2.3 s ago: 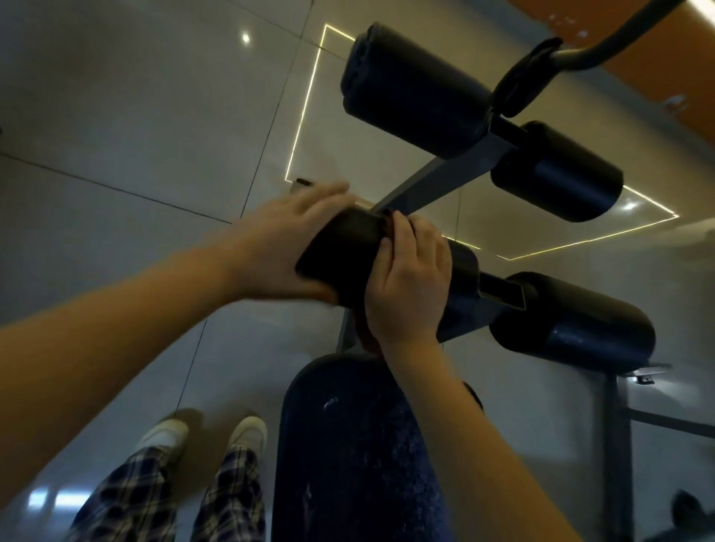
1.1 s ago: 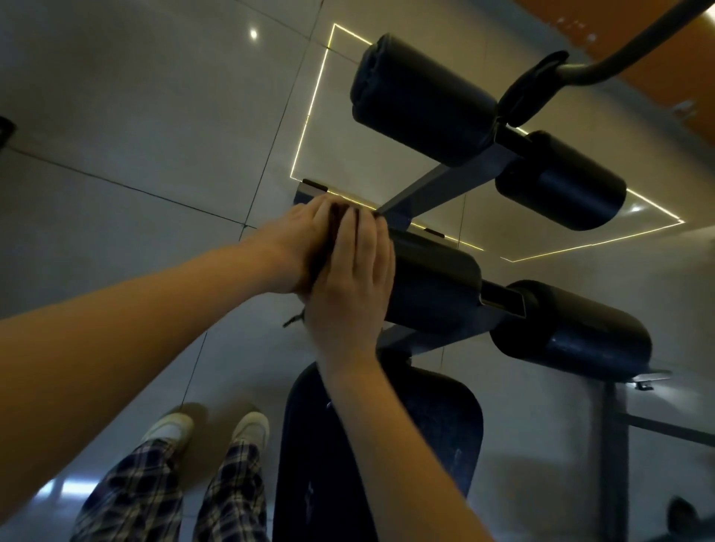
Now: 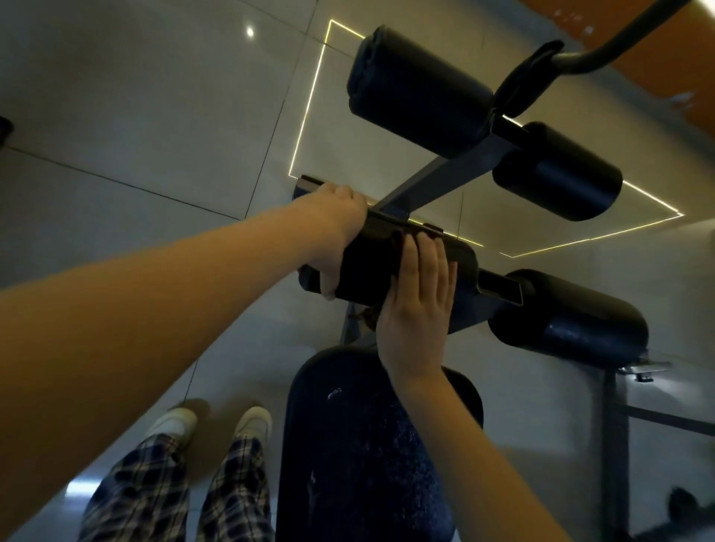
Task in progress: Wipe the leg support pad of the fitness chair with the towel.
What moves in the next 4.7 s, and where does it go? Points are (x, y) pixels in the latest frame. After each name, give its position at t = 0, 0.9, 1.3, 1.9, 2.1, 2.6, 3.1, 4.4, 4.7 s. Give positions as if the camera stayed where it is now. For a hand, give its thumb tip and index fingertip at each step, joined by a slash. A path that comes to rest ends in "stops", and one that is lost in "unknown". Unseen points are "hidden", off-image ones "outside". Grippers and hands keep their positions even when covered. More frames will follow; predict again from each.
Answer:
dark brown towel: (385, 296) (411, 291) (438, 271) (427, 278) (431, 259) (401, 302) (418, 264) (330, 271) (337, 235)
left hand: (333, 291)/(358, 208) (321, 268)/(342, 206) (307, 302)/(343, 206) (329, 301)/(370, 180) (297, 311)/(332, 201) (315, 290)/(340, 206) (314, 285)/(337, 199) (326, 260)/(322, 197) (317, 270)/(314, 194)
right hand: (395, 274)/(409, 241) (439, 257)/(447, 236) (439, 219)/(427, 233) (437, 223)/(426, 228) (426, 217)/(420, 225) (429, 251)/(431, 227) (420, 216)/(405, 216) (331, 182)/(327, 192) (326, 172)/(318, 190)

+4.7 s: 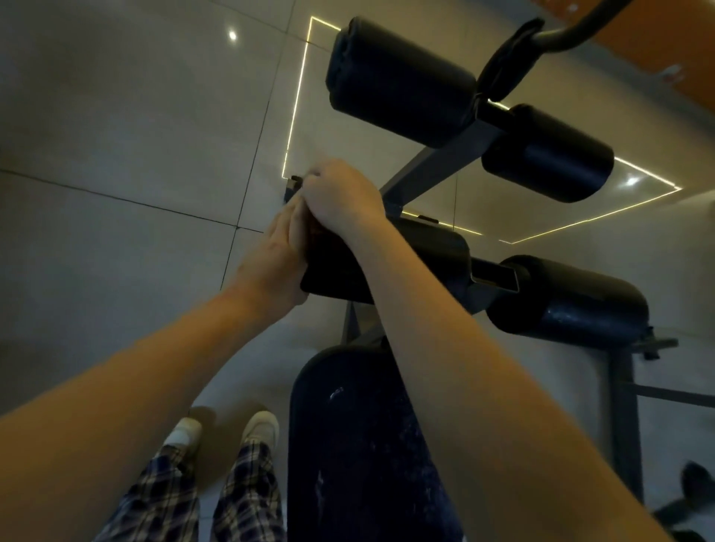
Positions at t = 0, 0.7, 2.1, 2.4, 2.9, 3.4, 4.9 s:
dark brown towel: (326, 235) (352, 221) (300, 270) (343, 229) (315, 275) (366, 240) (432, 278)
left hand: (309, 271)/(300, 195) (312, 296)/(327, 214) (325, 264)/(319, 193) (319, 301)/(323, 195) (325, 288)/(316, 193) (332, 299)/(346, 186) (332, 299)/(345, 205)
right hand: (310, 172)/(304, 190) (353, 186)/(354, 194) (303, 232)/(315, 203) (335, 178)/(332, 196) (329, 246)/(337, 214) (365, 191)/(357, 210) (451, 221)/(437, 212)

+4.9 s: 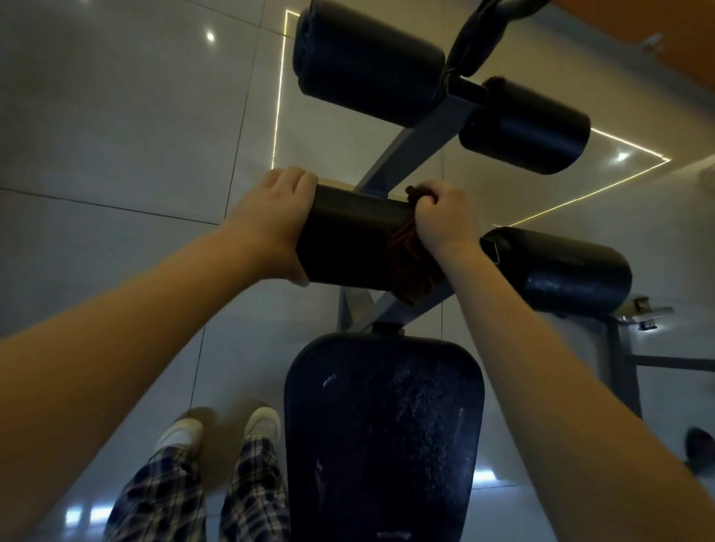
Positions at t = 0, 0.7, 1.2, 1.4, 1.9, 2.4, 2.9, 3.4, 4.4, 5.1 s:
dark brown towel: (411, 255) (399, 337) (338, 453) (330, 413) (350, 400) (335, 410) (348, 422) (342, 419) (343, 516) (350, 422)
left hand: (309, 281)/(316, 186) (308, 278)/(313, 201) (309, 288)/(331, 188) (322, 356)/(354, 305) (349, 406)/(358, 373) (334, 418)/(347, 395) (334, 446)/(364, 441) (322, 468)/(353, 458) (312, 489)/(331, 479) (310, 433)/(323, 382)
right hand: (424, 195)/(411, 188) (428, 299)/(423, 261) (363, 424)/(376, 398) (338, 396)/(371, 372) (334, 418)/(358, 389) (324, 428)/(355, 391) (359, 435)/(351, 420) (326, 383)/(356, 387) (360, 516)/(347, 504) (346, 429)/(380, 396)

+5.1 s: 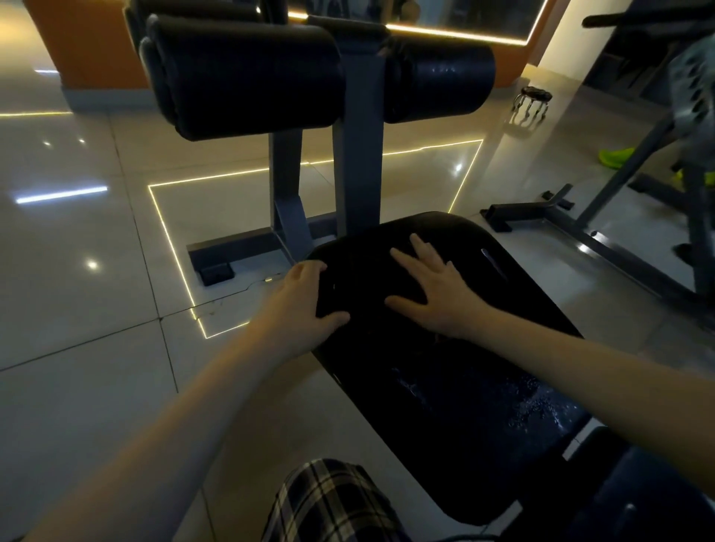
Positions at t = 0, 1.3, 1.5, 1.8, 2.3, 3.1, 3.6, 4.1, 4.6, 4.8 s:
dark brown towel: (385, 296) (327, 290) (338, 340) (321, 304) (317, 289) (317, 273) (384, 399) (331, 284) (397, 357) (428, 387)
left hand: (349, 316)/(325, 261) (343, 363)/(300, 267) (336, 357)/(305, 266) (343, 349)/(308, 261) (339, 359)/(305, 270) (341, 354)/(302, 263) (337, 360)/(306, 275) (337, 361)/(304, 272) (337, 363)/(304, 275) (340, 367)/(304, 278)
right hand: (386, 298)/(392, 246) (321, 269)/(329, 240) (328, 327)/(329, 288) (314, 276)/(321, 244) (312, 269)/(316, 239) (306, 241)/(312, 221) (371, 386)/(369, 342) (323, 262)/(328, 235) (388, 355)/(384, 312) (417, 384)/(415, 338)

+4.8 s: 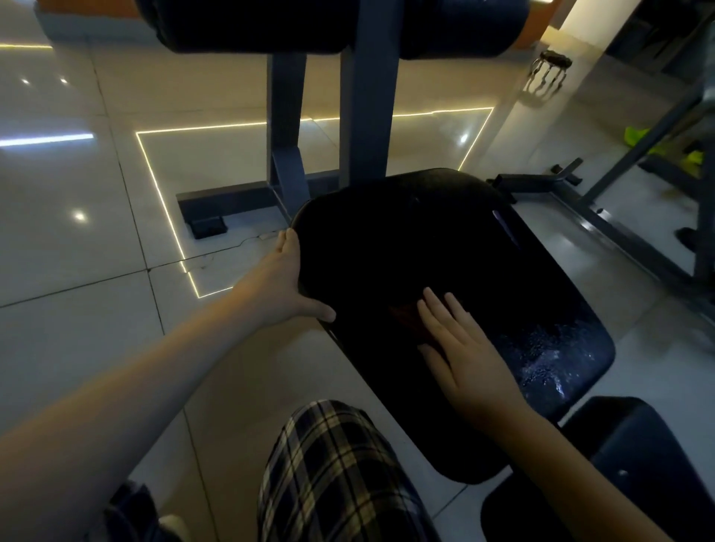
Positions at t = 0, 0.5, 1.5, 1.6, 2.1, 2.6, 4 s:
dark brown towel: (430, 346) (393, 262) (482, 332) (500, 379) (500, 279) (438, 371) (360, 335)
left hand: (338, 322)/(302, 227) (376, 297)/(352, 238) (411, 311)/(401, 267) (423, 317)/(417, 273) (422, 319)/(383, 254) (365, 350)/(349, 261) (348, 334)/(307, 222)
right hand: (419, 343)/(419, 296) (381, 250)/(388, 217) (479, 315)/(487, 279) (493, 361)/(501, 318) (505, 262)/(519, 242) (419, 370)/(407, 317) (343, 314)/(344, 275)

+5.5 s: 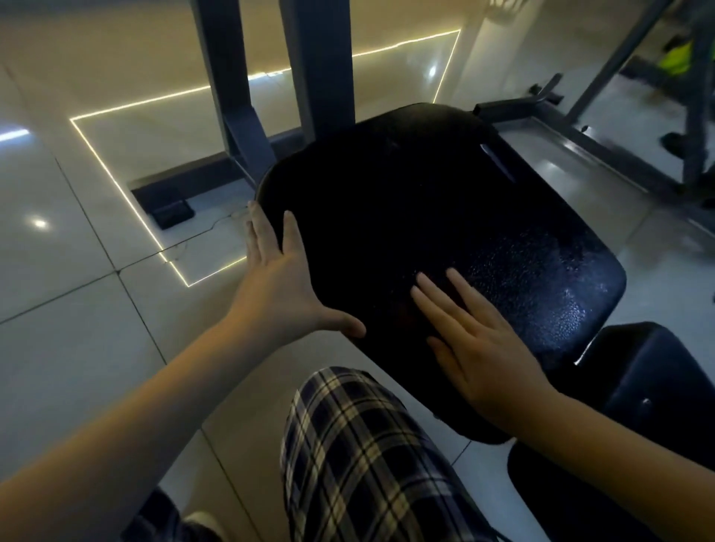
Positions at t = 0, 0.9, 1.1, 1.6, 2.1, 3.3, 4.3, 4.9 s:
dark brown towel: (436, 341) (444, 341) (401, 254) (366, 160) (383, 211) (403, 163) (425, 140) (447, 220)
left hand: (371, 331)/(289, 202) (382, 256)/(320, 194) (341, 189)/(318, 160) (339, 151)/(325, 112) (354, 158)/(350, 126) (371, 139)/(378, 114) (389, 153)/(398, 128) (426, 161)/(424, 126)
right hand: (423, 331)/(412, 286) (426, 331)/(416, 287) (371, 238)/(371, 199) (352, 131)/(357, 106) (364, 187)/(375, 161) (395, 138)/(402, 116) (425, 117)/(434, 102) (438, 199)/(445, 178)

